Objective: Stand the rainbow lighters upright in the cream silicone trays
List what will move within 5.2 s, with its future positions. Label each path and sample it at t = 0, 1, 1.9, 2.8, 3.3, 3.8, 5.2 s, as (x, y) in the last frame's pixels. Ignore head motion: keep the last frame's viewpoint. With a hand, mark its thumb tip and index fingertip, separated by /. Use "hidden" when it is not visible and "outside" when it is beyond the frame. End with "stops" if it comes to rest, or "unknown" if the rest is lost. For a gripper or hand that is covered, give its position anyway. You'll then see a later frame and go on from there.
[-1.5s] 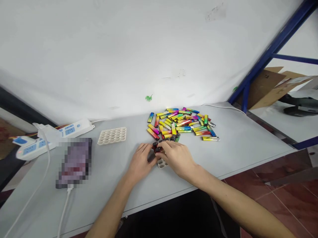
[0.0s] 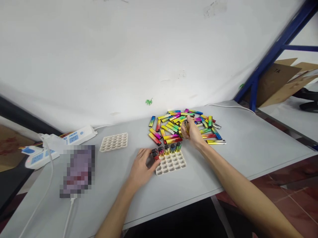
gold rainbow lighter: (186, 127) (185, 129) (160, 156) stops
blue rainbow lighter: hidden hidden hidden (191, 133) (198, 130) (194, 133) (196, 134)
left hand: (158, 159)/(155, 157) (157, 160)/(156, 151) (158, 162)/(158, 151) (159, 160)/(156, 150) (161, 160)/(156, 159) stops
right hand: (188, 115)/(187, 131) (188, 119)/(185, 132) (164, 160)/(164, 152) (187, 134)/(188, 130) (192, 128)/(189, 129) (194, 126)/(191, 132) (196, 125)/(198, 141)

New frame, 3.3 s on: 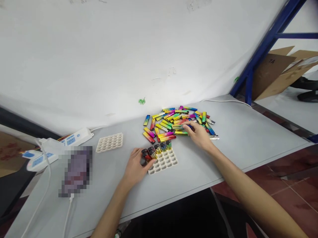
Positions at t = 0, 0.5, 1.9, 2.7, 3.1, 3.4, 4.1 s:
blue rainbow lighter: (191, 128) (187, 130) (189, 131) (163, 149) (160, 150) stops
right hand: (183, 126)/(182, 127) (185, 124)/(182, 130) (188, 123)/(190, 138) (165, 153)/(165, 147) (163, 154)/(160, 147) (177, 134)/(176, 133) (186, 131)/(188, 130)

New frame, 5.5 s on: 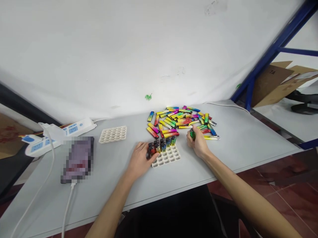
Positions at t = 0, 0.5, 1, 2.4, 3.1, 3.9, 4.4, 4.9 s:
green rainbow lighter: (192, 134) (192, 134) (188, 134) (169, 144) stops
magenta rainbow lighter: (171, 134) (171, 134) (171, 134) (171, 134) (171, 134) (172, 133) (192, 127) (189, 128)
right hand: (193, 125)/(193, 141) (192, 125)/(192, 141) (190, 127)/(185, 140) (180, 126)/(180, 128) (179, 132)/(176, 129) (176, 134)/(174, 133) (197, 118)/(191, 119) (186, 125)/(187, 119)

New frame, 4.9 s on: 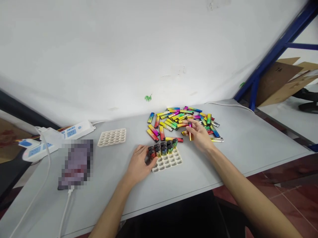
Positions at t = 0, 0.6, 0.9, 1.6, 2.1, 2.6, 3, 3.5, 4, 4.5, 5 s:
magenta rainbow lighter: (191, 131) (191, 131) (192, 133) (192, 131) (193, 131) (193, 131) (184, 136) (179, 143) (178, 144) stops
right hand: (188, 127)/(188, 120) (191, 122)/(185, 129) (191, 123)/(192, 137) (192, 121)/(189, 135) (192, 121)/(194, 135) (192, 121)/(192, 136) (184, 132)/(186, 137) (180, 144)/(180, 139) (179, 146)/(182, 141) (179, 148)/(182, 142) (177, 148)/(182, 144)

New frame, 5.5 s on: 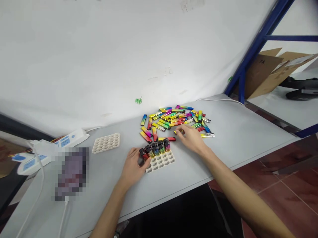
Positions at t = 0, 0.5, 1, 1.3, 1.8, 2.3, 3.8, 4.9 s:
red and yellow rainbow lighter: (168, 139) (171, 136) (180, 135) (184, 132) (185, 132) (184, 133) (145, 158) (145, 158)
left hand: (149, 157)/(147, 157) (148, 157)/(147, 158) (149, 157)/(148, 157) (149, 157)/(147, 159) (152, 158)/(145, 143) (145, 159)/(146, 146) stops
right hand: (177, 131)/(176, 133) (172, 136)/(176, 134) (177, 126)/(178, 130) (185, 121)/(185, 136) (184, 121)/(186, 137) (187, 123)/(181, 135) (181, 133)/(180, 128) unknown

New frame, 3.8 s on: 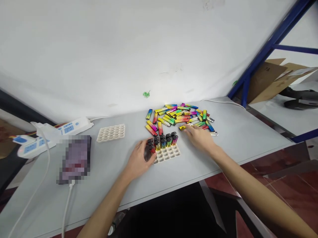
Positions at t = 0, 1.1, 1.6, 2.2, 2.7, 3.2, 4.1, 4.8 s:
yellow and silver lighter: (184, 127) hidden hidden (181, 129) (174, 139) (158, 147) stops
yellow and silver lighter: (213, 134) (213, 134) (213, 134) (213, 134) (213, 134) (213, 134) (205, 138) (182, 125)
left hand: (154, 152)/(153, 139) (157, 152)/(154, 139) (157, 152)/(154, 139) (159, 154)/(153, 141) (161, 156)/(152, 137) (157, 153)/(153, 139) stops

